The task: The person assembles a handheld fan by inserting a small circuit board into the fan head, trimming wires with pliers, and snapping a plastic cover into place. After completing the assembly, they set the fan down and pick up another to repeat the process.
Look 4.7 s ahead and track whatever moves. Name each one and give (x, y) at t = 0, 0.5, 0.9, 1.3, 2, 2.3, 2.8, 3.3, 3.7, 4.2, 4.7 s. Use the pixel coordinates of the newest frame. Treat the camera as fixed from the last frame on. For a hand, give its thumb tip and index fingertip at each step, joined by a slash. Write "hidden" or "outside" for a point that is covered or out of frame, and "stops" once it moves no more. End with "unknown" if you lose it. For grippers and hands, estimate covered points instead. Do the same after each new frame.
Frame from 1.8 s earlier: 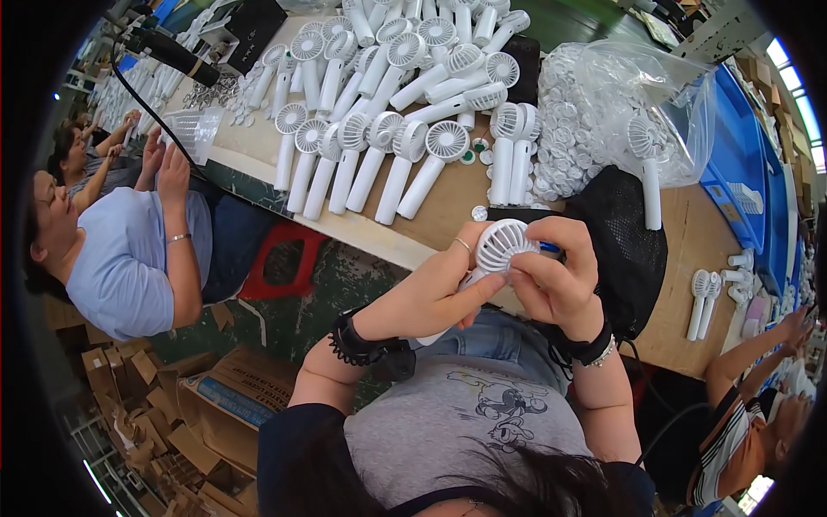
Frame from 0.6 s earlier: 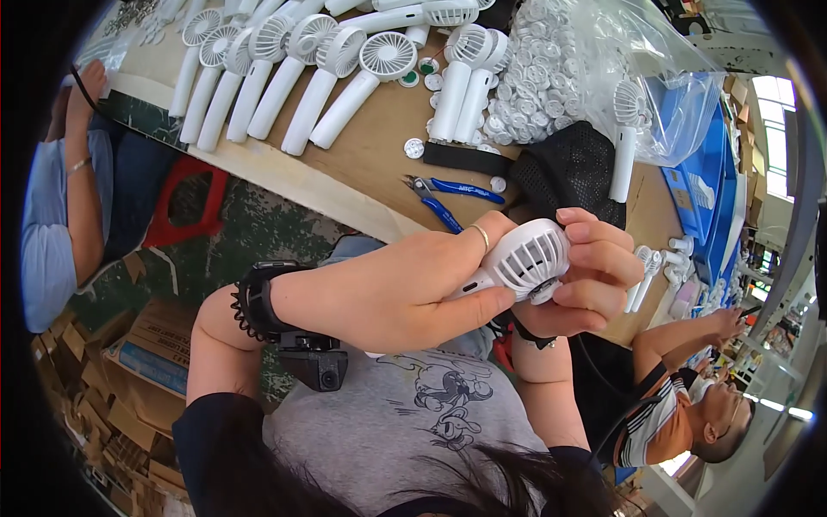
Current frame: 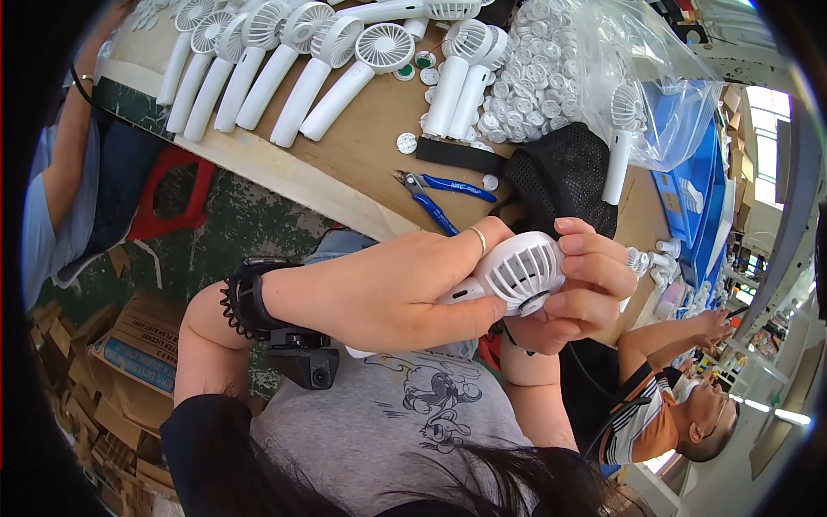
white handheld fan: (512, 273) (502, 262) (501, 258) (504, 267) (502, 273) (499, 272) (499, 276) (496, 272) (494, 268) stops
round white cap with green circuit board: (534, 304) (521, 296) (522, 298) (521, 316) (506, 331) (504, 331) (503, 334) (500, 331) (502, 323) (505, 311) (508, 305)
left hand: (503, 310)/(496, 273) (494, 307)/(494, 246) (495, 298)/(490, 236) (507, 311)/(483, 259) (501, 316)/(481, 264) (499, 317)/(482, 261) (496, 324)/(489, 260) (490, 318)/(479, 259) (492, 312)/(476, 256) (488, 306)/(481, 252) (489, 306)/(484, 243)
right hand: (564, 351)/(554, 299) (492, 294)/(530, 280) (496, 306)/(532, 304) (504, 326)/(526, 337) (492, 340)/(500, 357) (493, 341)/(497, 352) (497, 342)/(493, 352) (493, 341)/(489, 351) (495, 339)/(498, 348) (494, 330)/(504, 331) (495, 319)/(511, 314)

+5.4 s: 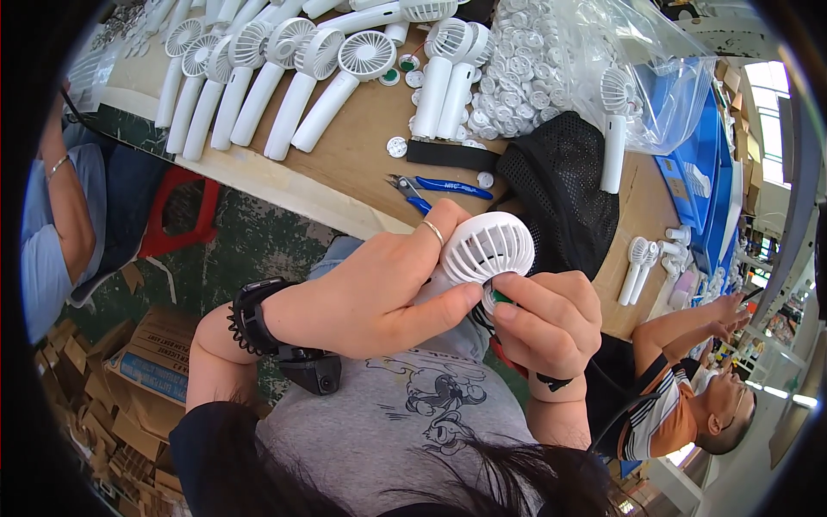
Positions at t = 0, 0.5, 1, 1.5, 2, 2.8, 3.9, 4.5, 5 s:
white handheld fan: (482, 253) (484, 262) (484, 278) (487, 274) (490, 284) (484, 271) (482, 265) stops
round white cap with green circuit board: (494, 299) (499, 305) (495, 327) (508, 323) (508, 334) (500, 325) (497, 311) (499, 297) (496, 301)
left hand: (473, 295)/(472, 234) (473, 303)/(471, 247) (467, 326)/(485, 256) (473, 326)/(481, 251) (475, 330)/(478, 253) (467, 321)/(474, 251) (459, 310)/(471, 246) unknown
right hand: (493, 307)/(506, 309) (491, 313)/(505, 310) (491, 341)/(495, 339) (499, 338)/(516, 332) (496, 347)/(511, 348) (494, 338)/(512, 333) (488, 330)/(504, 319) (500, 303)/(519, 294) (493, 303)/(512, 296)

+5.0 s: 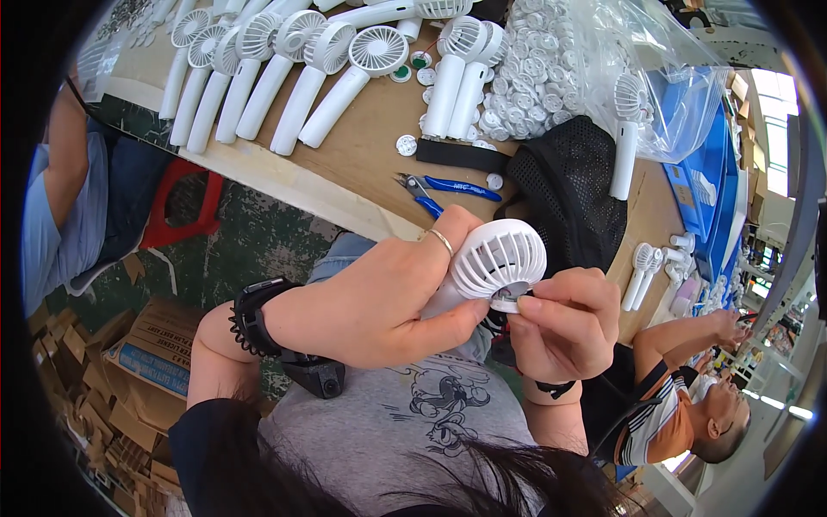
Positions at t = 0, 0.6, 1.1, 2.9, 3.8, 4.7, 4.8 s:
white handheld fan: (491, 264) (493, 264) (491, 269) (489, 251) (487, 245) (483, 200) (481, 200)
round white cap with green circuit board: (505, 305) (511, 296) (504, 302) (480, 290) (478, 281) (484, 221) (482, 221)
left hand: (480, 309)/(481, 241) (490, 318)/(480, 245) (484, 327)/(488, 244) (456, 315)/(483, 217) (458, 301)/(477, 213) (466, 225)/(481, 179) (466, 224)/(479, 175)
right hand: (501, 307)/(522, 302) (499, 301)/(529, 288) (497, 309)/(531, 297) (479, 302)/(516, 297) (484, 290)/(519, 212) (490, 242)/(510, 158) (488, 240)/(506, 155)

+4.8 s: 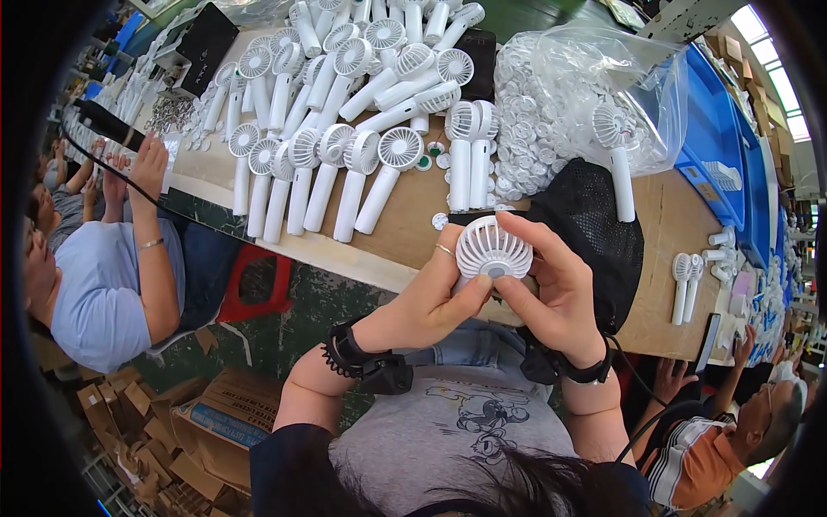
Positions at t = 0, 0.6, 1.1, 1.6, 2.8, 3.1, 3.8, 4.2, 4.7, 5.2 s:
white handheld fan: (491, 256) (492, 249) (496, 257) (491, 265) (492, 272) (490, 274) (478, 264) (476, 269) (475, 262) (475, 279)
round white cap with green circuit board: (495, 271) (506, 255) (516, 261) (510, 269) (503, 290) (500, 295) (499, 273) (497, 280) (500, 292) (502, 328)
left hand: (485, 276)/(490, 237) (485, 269)/(492, 237) (485, 292)/(494, 248) (482, 299)/(480, 254) (483, 303)/(489, 261) (484, 301)/(486, 251) (473, 295)/(471, 248) (475, 295)/(475, 249) (470, 299)/(476, 252) (464, 323)/(475, 258)
right hand: (501, 285)/(500, 218) (508, 264)/(504, 207) (510, 273)/(505, 206) (498, 283)/(495, 228) (502, 302)/(501, 227) (501, 304)/(500, 239) (501, 286)/(501, 270) (498, 292)/(507, 279) (503, 306)/(521, 295) (501, 330)/(514, 329)

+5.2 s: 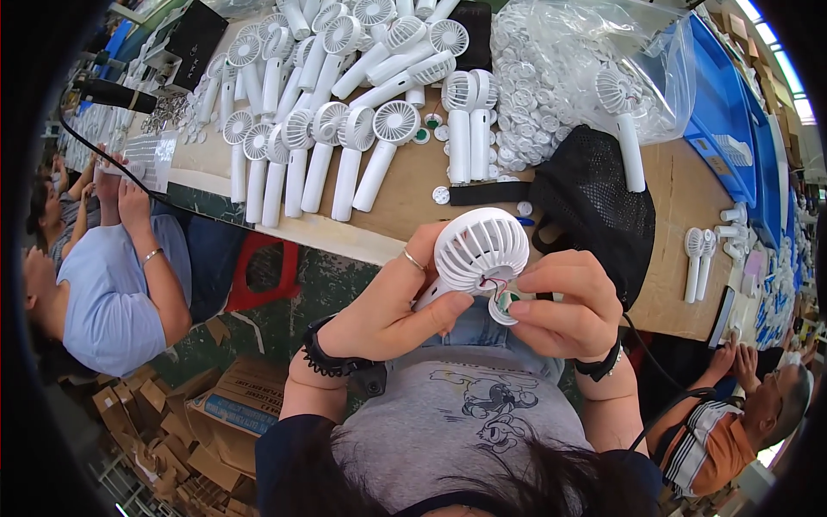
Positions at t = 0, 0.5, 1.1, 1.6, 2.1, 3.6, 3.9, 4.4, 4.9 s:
white handheld fan: (476, 253) (474, 250) (466, 246) (469, 244) (476, 234) (468, 237) (467, 235) (467, 239) (464, 230)
round white cap with green circuit board: (505, 306) (512, 328) (489, 334) (489, 334) (499, 304) (500, 303) (501, 295) (489, 300) (480, 288)
left hand: (465, 301)/(474, 232) (466, 302)/(472, 220) (460, 292)/(454, 209) (463, 292)/(457, 205) (471, 278)/(470, 211) (477, 273)/(466, 212) (475, 272)/(462, 210) (471, 280)/(467, 212) (468, 274)/(465, 213)
right hand: (505, 308)/(517, 307) (512, 333)/(525, 333) (497, 341)/(502, 341) (495, 340)/(500, 340) (497, 311)/(512, 306) (499, 307)/(510, 305) (497, 303)/(508, 297) (491, 307)/(498, 299) (485, 300)/(492, 286)

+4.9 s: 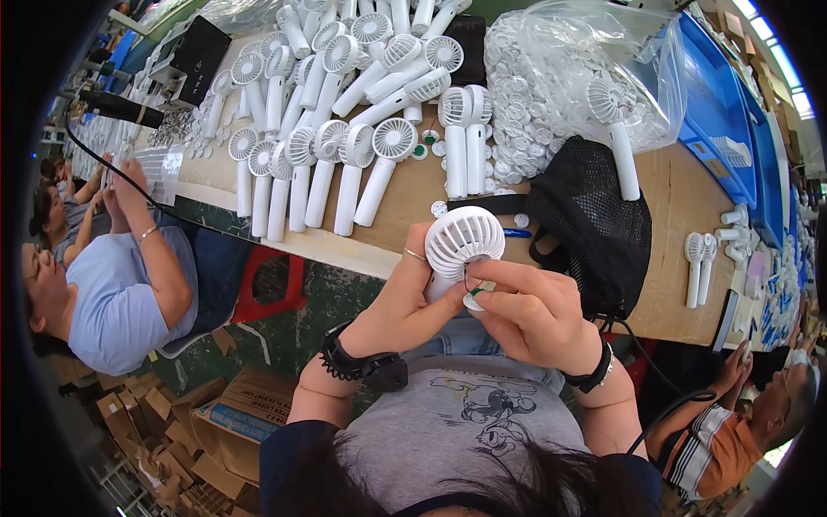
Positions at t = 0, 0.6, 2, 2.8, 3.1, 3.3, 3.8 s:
white handheld fan: (461, 244) (467, 245) (474, 248) (474, 292) (475, 293) (479, 268) (475, 254)
round white cap with green circuit board: (477, 300) (489, 280) (492, 271) (479, 331) (481, 331) (484, 305) (483, 295)
left hand: (466, 286)/(462, 228) (473, 289)/(467, 225) (485, 288)/(477, 225) (477, 355)/(469, 267) (473, 351)/(467, 267) (473, 326)/(475, 248) (473, 313)/(470, 217)
right hand: (482, 311)/(487, 298) (491, 290)/(495, 275) (507, 273)/(507, 259) (493, 348)/(492, 347) (495, 349)/(493, 348) (496, 326)/(494, 324) (497, 313)/(486, 313)

